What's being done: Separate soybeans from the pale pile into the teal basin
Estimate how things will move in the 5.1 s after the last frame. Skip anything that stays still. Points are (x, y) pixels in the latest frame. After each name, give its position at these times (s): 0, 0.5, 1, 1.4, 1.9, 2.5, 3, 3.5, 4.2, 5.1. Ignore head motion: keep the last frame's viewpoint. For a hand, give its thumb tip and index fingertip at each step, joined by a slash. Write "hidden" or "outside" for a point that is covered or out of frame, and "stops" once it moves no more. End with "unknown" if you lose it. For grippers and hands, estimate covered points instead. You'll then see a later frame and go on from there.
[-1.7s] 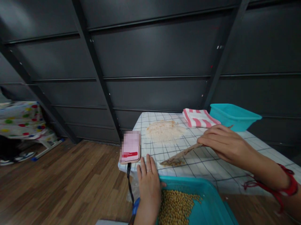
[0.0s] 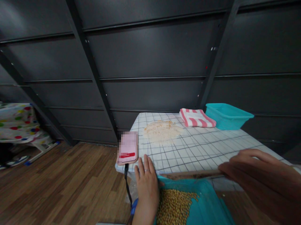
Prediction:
brown cardboard strip: (203, 147) (205, 127) (189, 117) (189, 121) (188, 122) (184, 123) (183, 123) (182, 124) (180, 124) (180, 126)

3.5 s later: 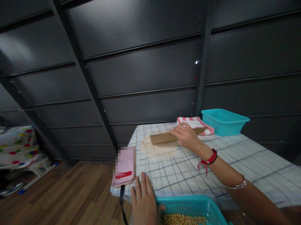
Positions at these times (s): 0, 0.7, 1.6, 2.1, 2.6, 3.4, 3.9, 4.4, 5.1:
brown cardboard strip: (176, 136) (174, 136) (174, 138) (171, 138) (171, 137) (170, 138) (182, 138) (185, 144) (189, 148)
right hand: (178, 132)/(169, 133) (178, 132)/(169, 133) (178, 131)/(168, 133) (175, 133)/(165, 134) (175, 132)/(166, 134) (174, 134)/(165, 135) (190, 134)/(179, 135) (192, 140)/(180, 141) (199, 144)/(186, 144)

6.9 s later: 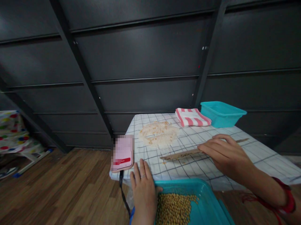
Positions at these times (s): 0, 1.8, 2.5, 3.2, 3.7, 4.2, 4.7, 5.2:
brown cardboard strip: (198, 152) (195, 159) (201, 130) (206, 137) (207, 144) (205, 148) (208, 152) (206, 154)
right hand: (211, 147)/(199, 151) (211, 170)/(196, 170) (207, 127)/(198, 128) (210, 134)/(201, 134) (216, 140)/(203, 140) (214, 146)/(202, 147) (217, 151)/(206, 151) (216, 154)/(204, 155)

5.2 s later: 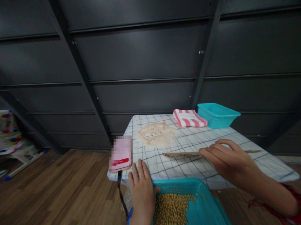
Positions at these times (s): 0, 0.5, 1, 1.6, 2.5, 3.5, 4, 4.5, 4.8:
brown cardboard strip: (202, 154) (202, 163) (204, 162) (188, 134) (170, 135) (162, 130) (168, 135) (170, 136) (169, 133)
right hand: (211, 153)/(200, 154) (214, 165)/(205, 172) (215, 162)/(203, 167) (194, 131)/(186, 133) (170, 131)/(166, 133) (161, 127)/(160, 129) (168, 133)/(164, 134) (170, 135)/(166, 135) (169, 132)/(165, 132)

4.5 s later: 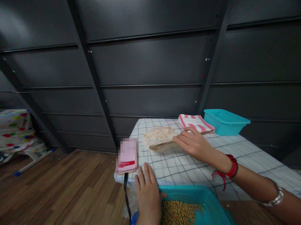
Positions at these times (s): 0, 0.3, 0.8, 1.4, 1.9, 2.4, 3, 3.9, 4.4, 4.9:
brown cardboard strip: (178, 141) (176, 137) (181, 143) (178, 142) (175, 139) (177, 139) (177, 142) (184, 147) (183, 153) (186, 156)
right hand: (178, 139)/(174, 139) (177, 136)/(172, 136) (181, 142)/(176, 142) (178, 141)/(173, 142) (174, 137)/(171, 139) (177, 138)/(173, 138) (177, 141)/(173, 141) (185, 145)/(179, 145) (187, 150)/(179, 151) (194, 155)/(186, 156)

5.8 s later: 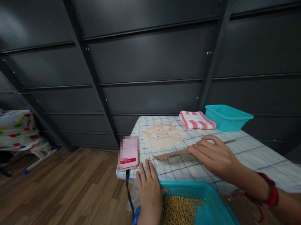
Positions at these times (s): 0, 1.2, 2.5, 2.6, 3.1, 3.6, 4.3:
brown cardboard strip: (189, 151) (187, 153) (209, 166) (211, 167) (194, 153) (184, 148) (184, 147)
right hand: (196, 150)/(189, 151) (191, 154)/(184, 153) unknown

